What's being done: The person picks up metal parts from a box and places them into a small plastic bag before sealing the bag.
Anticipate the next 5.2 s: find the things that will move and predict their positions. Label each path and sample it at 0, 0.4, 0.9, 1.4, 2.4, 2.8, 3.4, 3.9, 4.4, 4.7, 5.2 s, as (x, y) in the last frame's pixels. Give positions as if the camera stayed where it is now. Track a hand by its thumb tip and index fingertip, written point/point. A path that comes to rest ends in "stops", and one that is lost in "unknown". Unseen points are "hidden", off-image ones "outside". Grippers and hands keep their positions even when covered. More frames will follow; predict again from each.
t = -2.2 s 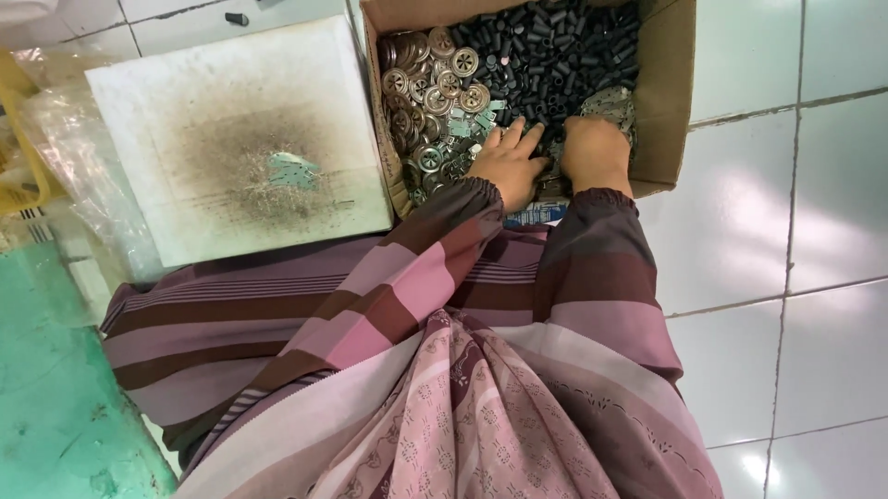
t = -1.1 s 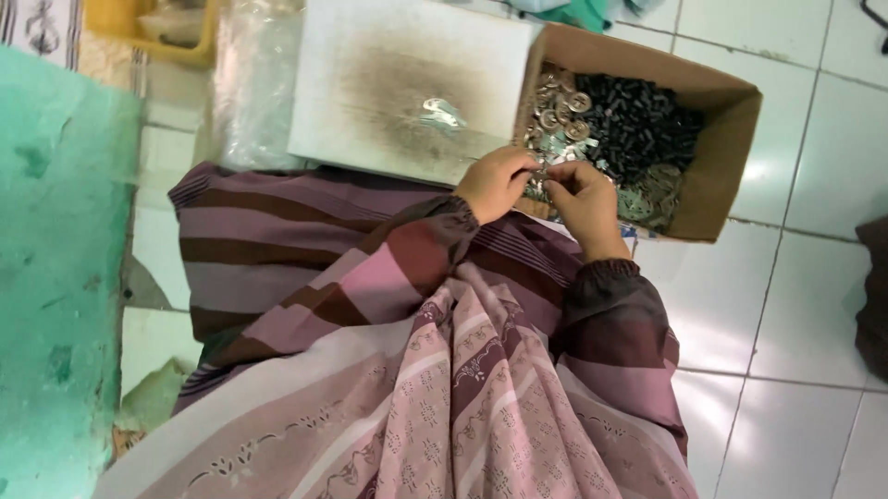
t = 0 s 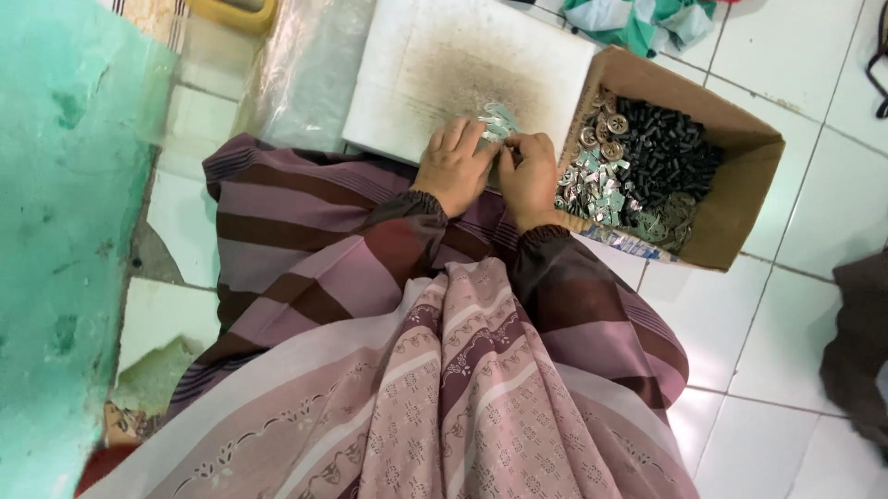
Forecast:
flat silver metal part: hidden hidden hidden hidden hidden hidden hidden (641, 237) (611, 224) (516, 199) (469, 145)
left hand: (486, 158)/(496, 141) (584, 239)/(588, 227) (639, 248)/(636, 239) (643, 245)/(626, 239) (636, 255)/(619, 241) (638, 257)/(619, 242) (629, 259)/(612, 245) (622, 237)/(625, 222) (602, 227)/(608, 215) (508, 192)/(511, 191) (448, 158)/(461, 146)
right hand: (505, 151)/(506, 143) (588, 231)/(584, 217) (669, 231)/(673, 220) (654, 226)/(663, 207) (666, 234)/(662, 210) (658, 228)/(661, 205) (651, 235)/(653, 233) (649, 246)/(643, 238) (618, 236)/(617, 224) (527, 203)/(525, 195) (477, 154)/(478, 149)

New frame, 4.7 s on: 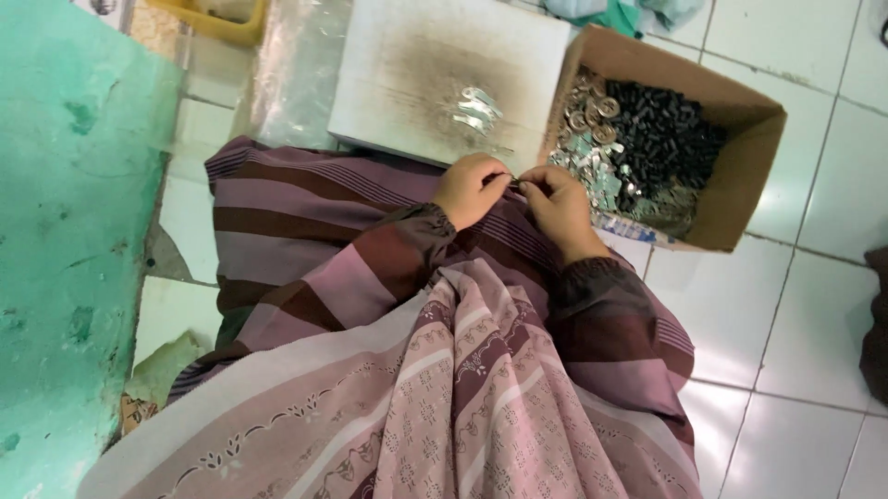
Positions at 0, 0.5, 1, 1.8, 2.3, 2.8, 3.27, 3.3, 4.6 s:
flat silver metal part: (513, 182) (465, 130) (490, 155) hidden hidden hidden hidden hidden hidden
flat silver metal part: hidden hidden hidden hidden hidden (639, 222) (570, 213) (560, 205) hidden
left hand: (504, 173)/(507, 173) (446, 143)/(457, 130) (485, 173)/(493, 160) (641, 233)/(638, 227) (624, 234)/(615, 232) (640, 222)/(640, 214) (566, 209)/(566, 202) (555, 207)/(555, 200) (506, 182)/(511, 162)
right hand: (524, 186)/(522, 179) (474, 139)/(475, 134) (498, 169)/(498, 161) (665, 235)/(664, 228) (650, 232)/(647, 222) (643, 233)/(644, 228) (577, 224)/(577, 208) (569, 222)/(568, 204) (514, 174)/(516, 160)

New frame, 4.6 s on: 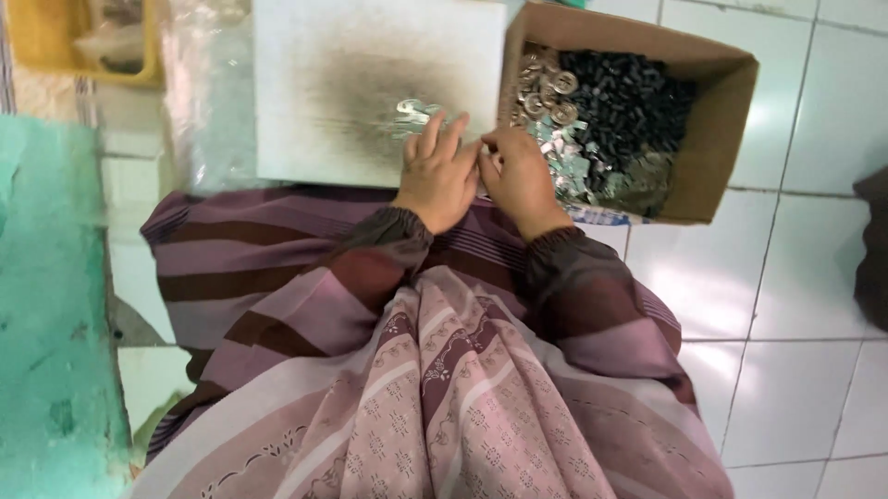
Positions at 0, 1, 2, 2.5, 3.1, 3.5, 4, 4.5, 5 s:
flat silver metal part: hidden hidden (572, 173) (451, 101) (435, 92) hidden hidden hidden hidden
left hand: (476, 165)/(478, 142) (618, 211)/(605, 209) (552, 206)/(563, 169) (417, 125)/(421, 105) (419, 120)/(425, 90) (508, 186)/(515, 160) (615, 195)/(609, 185) (609, 197)/(599, 190) (550, 164)/(564, 151)
right hand: (483, 155)/(483, 139) (642, 191)/(638, 184) (580, 179)/(580, 170) (464, 118)/(461, 104) (441, 100)/(443, 90) (519, 176)/(522, 159) (641, 185)/(643, 173) (627, 184)/(630, 183) (575, 179)/(572, 168)

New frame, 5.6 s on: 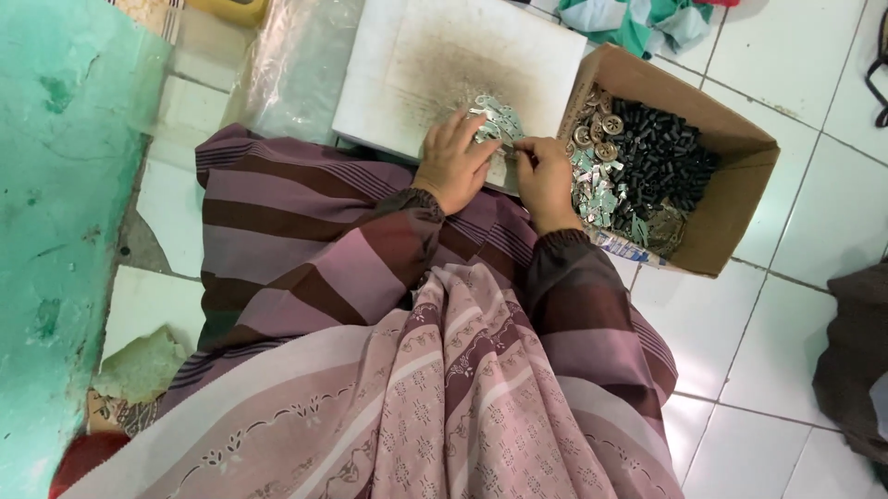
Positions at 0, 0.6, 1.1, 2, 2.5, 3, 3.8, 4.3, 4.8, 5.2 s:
flat silver metal part: hidden hidden hidden hidden (646, 230) (551, 177) (524, 157) hidden hidden hidden
left hand: (489, 159)/(500, 140) (497, 166)/(505, 143) (598, 265)/(605, 248) (638, 248)/(626, 246) (647, 233)/(651, 219) (534, 170)/(541, 159) (509, 170)/(518, 150) (608, 252)/(620, 238) (641, 250)/(633, 244) (642, 249)/(625, 246)
right hand: (522, 152)/(517, 143) (518, 152)/(524, 139) (600, 260)/(605, 254) (640, 243)/(637, 244) (643, 238)/(648, 235) (562, 190)/(557, 180) (531, 166)/(532, 159) (663, 247)/(664, 237) (642, 253)/(644, 245) (645, 251)/(649, 253)

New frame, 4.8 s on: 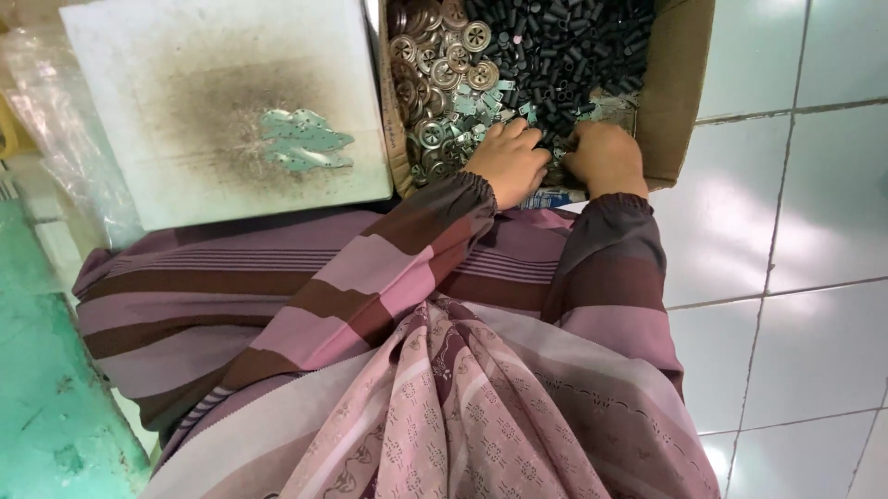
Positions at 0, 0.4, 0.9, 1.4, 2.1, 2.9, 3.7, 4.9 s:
flat silver metal part: hidden hidden (482, 171) (347, 210) (287, 156) (301, 147) hidden hidden
left hand: (546, 167)/(538, 161) (539, 169)/(525, 170) (477, 174)/(475, 158) (346, 204)/(342, 189) (274, 187)/(269, 175) (289, 178)/(278, 155) (217, 187)/(194, 168) (108, 108)/(26, 75)
right hand: (575, 155)/(579, 141) (574, 153)/(582, 153) (491, 183)/(485, 173) (360, 226)/(342, 221) (320, 147)/(316, 145) (311, 149)/(305, 138) (184, 182)/(167, 178) (72, 75)/(60, 73)

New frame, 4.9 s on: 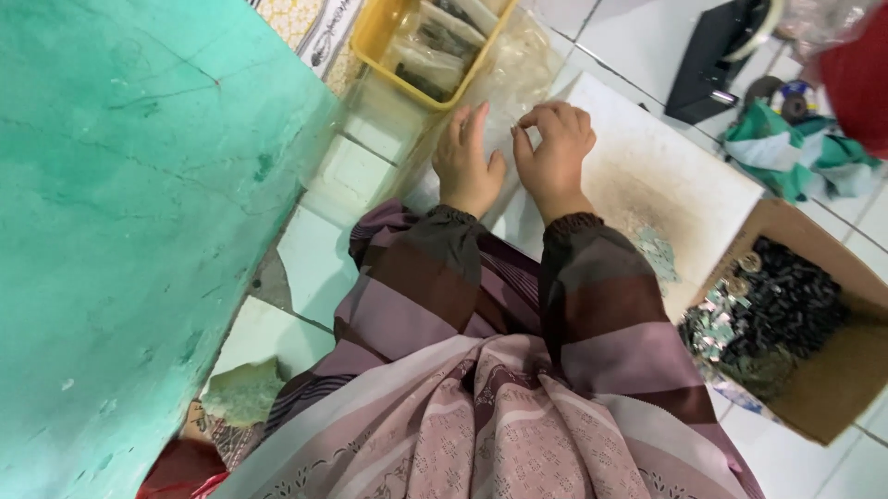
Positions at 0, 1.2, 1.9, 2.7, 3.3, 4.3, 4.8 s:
small clear plastic bag: (505, 125) (660, 425) (638, 413) (650, 427) (632, 458) (646, 434) (642, 429)
left hand: (497, 153)/(487, 104) (587, 372)/(589, 373) (573, 341)/(567, 338) (584, 352)/(594, 334) (588, 450)/(628, 457) (612, 432)/(620, 444) (605, 423)/(613, 437)
right hand: (517, 128)/(521, 126) (748, 465)/(732, 458) (748, 456)/(755, 445) (737, 460)/(748, 462) outside (655, 312)/(665, 302) (654, 309)/(661, 301)

